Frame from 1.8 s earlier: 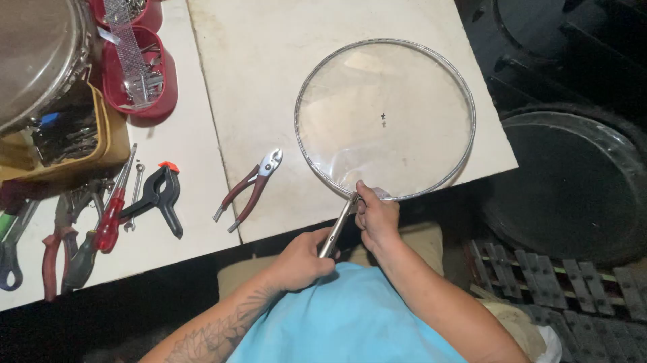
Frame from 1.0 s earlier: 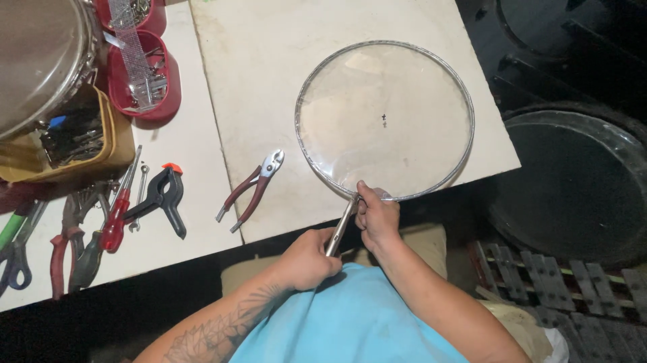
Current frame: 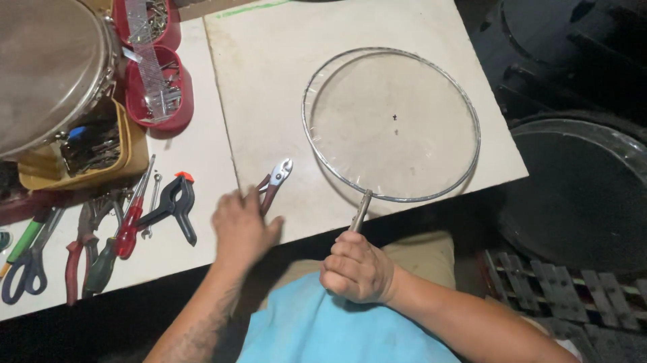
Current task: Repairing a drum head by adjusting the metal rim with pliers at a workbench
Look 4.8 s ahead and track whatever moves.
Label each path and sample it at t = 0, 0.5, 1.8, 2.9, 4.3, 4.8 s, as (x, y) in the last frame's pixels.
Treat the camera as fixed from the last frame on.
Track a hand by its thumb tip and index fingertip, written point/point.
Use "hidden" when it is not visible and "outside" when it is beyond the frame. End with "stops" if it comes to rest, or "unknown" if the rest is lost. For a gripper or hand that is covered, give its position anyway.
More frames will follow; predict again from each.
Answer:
clear drum head with metal rim: (391, 124) (390, 126) (376, 133) (372, 133) (374, 118) (373, 117)
silver locking pliers: (357, 224) (358, 225) (354, 232) (345, 230) (330, 212) (322, 218)
slip-joint pliers with dark red handles: (269, 188) (270, 186) (309, 217) (314, 220) (282, 214) (290, 204)
left hand: (283, 220)/(254, 187) (254, 215)/(259, 220) (291, 246)/(310, 241) (302, 246)/(320, 240) (295, 243)/(296, 243) (307, 228)/(300, 240)
right hand: (324, 262)/(330, 275) (321, 267)/(333, 280) (311, 288)/(327, 299) (305, 285)/(322, 297) (295, 258)/(297, 260) (308, 253)/(292, 257)

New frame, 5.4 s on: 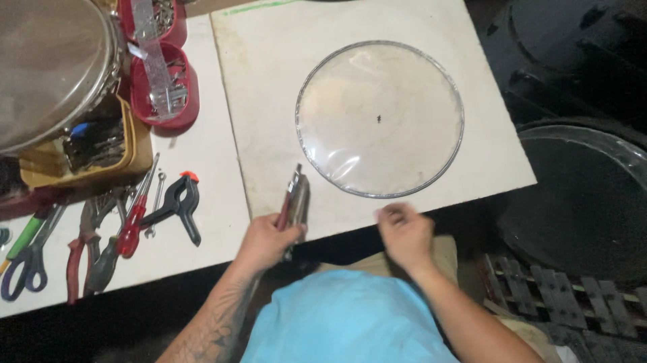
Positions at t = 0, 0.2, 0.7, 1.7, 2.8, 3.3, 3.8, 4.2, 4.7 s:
clear drum head with metal rim: (380, 119) (380, 119) (382, 118) (377, 101) (371, 133) (375, 132) (373, 131) (379, 128) (379, 131)
silver locking pliers: (298, 210) (276, 200) (267, 180) stops
slip-joint pliers with dark red handles: (288, 202) (264, 185) (273, 204) (319, 230) (318, 224) (316, 217) (319, 219) (317, 216) (322, 223)
left hand: (307, 232)/(294, 241) (280, 201)/(272, 220) (298, 218)/(292, 229) (308, 255)/(329, 230) (311, 247)/(323, 241) (302, 250)/(309, 247) (307, 247)/(321, 239) (308, 250)/(319, 244) (308, 254)/(324, 247)
right hand: (379, 215)/(382, 213) (418, 183)/(434, 194) (432, 168)/(445, 175) (460, 157)/(455, 159) (429, 169)/(438, 168) (430, 168)/(440, 169) (424, 169)/(434, 172) stops

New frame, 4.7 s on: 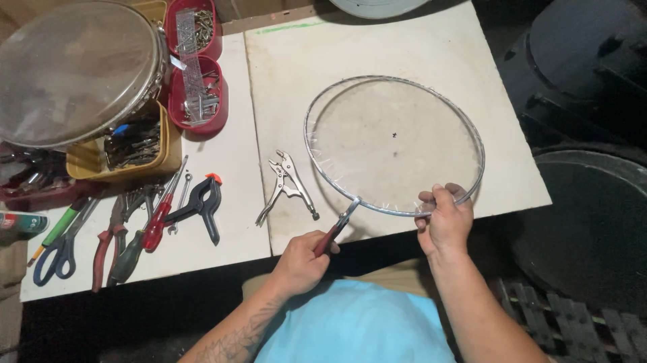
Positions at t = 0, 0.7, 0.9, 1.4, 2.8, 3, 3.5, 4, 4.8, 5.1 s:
clear drum head with metal rim: (394, 144) (394, 144) (394, 143) (412, 133) (438, 116) (439, 113) (440, 113) (451, 113) stops
slip-joint pliers with dark red handles: (336, 229) (340, 231) (339, 231) (324, 235) (321, 227) (320, 229) (325, 229) (330, 231) stops
left hand: (320, 259)/(336, 252) (322, 263)/(336, 258) (324, 263)/(335, 261) (309, 270)/(327, 257) (298, 258)/(312, 256) (303, 259)/(327, 244) (304, 257)/(323, 254) (309, 262)/(332, 250) (314, 264)/(340, 250) (313, 263)/(338, 249)
right hand: (435, 186)/(448, 187) (431, 185)/(445, 187) (430, 186)/(443, 186) (450, 188)/(461, 186) (490, 193)/(499, 183) (494, 189)/(504, 181) (493, 191)/(503, 184) (500, 195)/(510, 187) (495, 196)/(510, 186) (493, 195)/(506, 187)

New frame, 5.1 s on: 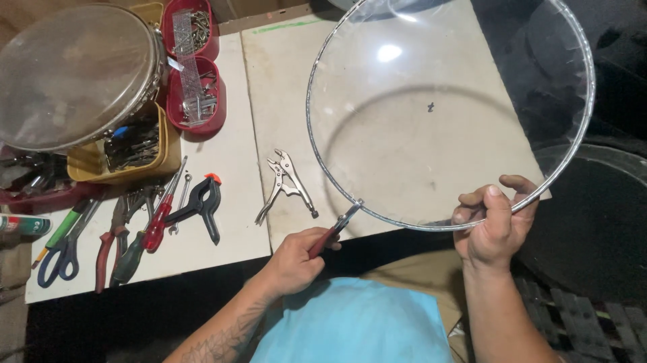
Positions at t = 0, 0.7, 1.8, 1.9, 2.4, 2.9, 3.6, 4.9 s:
clear drum head with metal rim: (448, 104) (451, 103) (448, 101) (448, 101) (456, 102) (461, 105) (463, 99) (416, 120)
slip-joint pliers with dark red handles: (334, 230) (336, 229) (341, 232) (341, 231) (344, 234) (345, 235) stops
left hand: (314, 261)/(338, 247) (317, 265)/(339, 250) (323, 265)/(348, 244) (324, 263)/(345, 253) (325, 268)/(349, 249) (322, 268)/(330, 267) (327, 267)/(345, 263) (332, 260)/(350, 249)
right hand: (492, 190)/(505, 182) (489, 192)/(502, 184) (485, 190)/(497, 183) (484, 191)/(497, 183) (487, 195)/(500, 189) (483, 199)/(501, 192) (482, 196)/(500, 190) (468, 197)/(478, 192)

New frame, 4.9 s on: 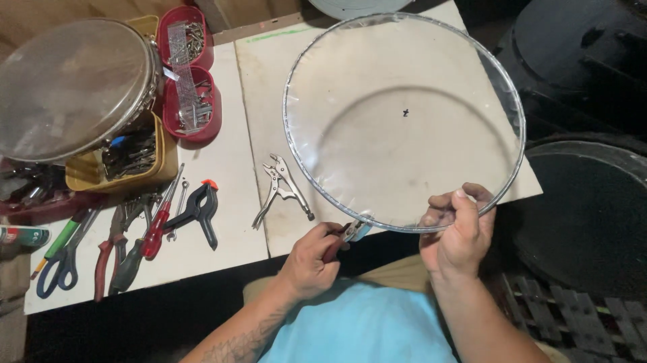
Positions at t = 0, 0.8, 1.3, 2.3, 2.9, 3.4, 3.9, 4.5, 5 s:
clear drum head with metal rim: (404, 121) (404, 128) (437, 145) (399, 146) (399, 146) (396, 152) (429, 167) (362, 118) (376, 148)
silver locking pliers: (281, 189) (281, 189) (281, 189) (277, 190) (276, 221) (256, 239) stops
slip-joint pliers with dark red handles: (344, 238) (346, 238) (297, 209) (233, 191) stops
left hand: (328, 261)/(345, 249) (330, 263)/(341, 260) (291, 239)/(288, 230) (269, 220)/(274, 195) (278, 217)/(275, 203) (376, 256)/(383, 216) (361, 227)/(361, 223) (305, 199)/(296, 182) (329, 209)/(321, 195)
right hand: (458, 194)/(467, 189) (453, 193)/(459, 190) (466, 187)/(477, 190) (400, 241)/(398, 240) (410, 237)/(412, 235) (422, 237)/(435, 213) (484, 245)/(493, 237) (427, 206)/(445, 192) (425, 225)/(424, 225)

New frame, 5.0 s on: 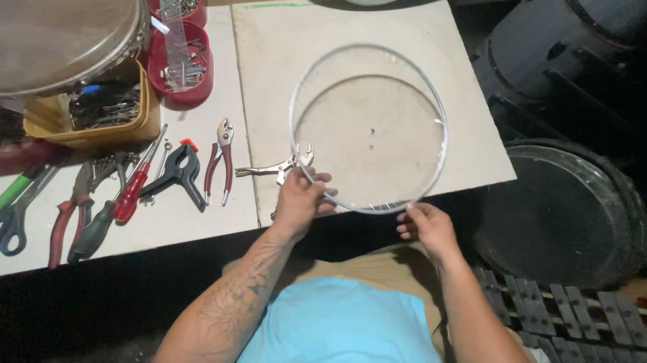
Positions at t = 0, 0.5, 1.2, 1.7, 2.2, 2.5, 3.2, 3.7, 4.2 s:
clear drum head with metal rim: (369, 128) (392, 138) (392, 138) (390, 137) (379, 109) (406, 101) (465, 42) (439, 16) (408, 13)
silver locking pliers: (281, 170) (288, 173) (299, 186) (321, 205) (327, 211) (354, 216) (386, 172) (354, 149) (343, 135)
left hand: (322, 183)/(313, 171) (306, 229)/(270, 169) (278, 230)/(297, 199) (313, 258)/(329, 220) (322, 272)/(325, 223) (328, 272)/(338, 232) (334, 231)/(349, 191) (319, 211)/(331, 183) (304, 197)/(314, 189)
right hand: (409, 206)/(407, 208) (434, 204)/(436, 204) (392, 170)/(395, 164) (459, 129)/(478, 124) (468, 99)/(462, 109) (510, 135)/(495, 137) (603, 97)/(562, 107) (579, 84)/(545, 84) (531, 77)/(498, 93)

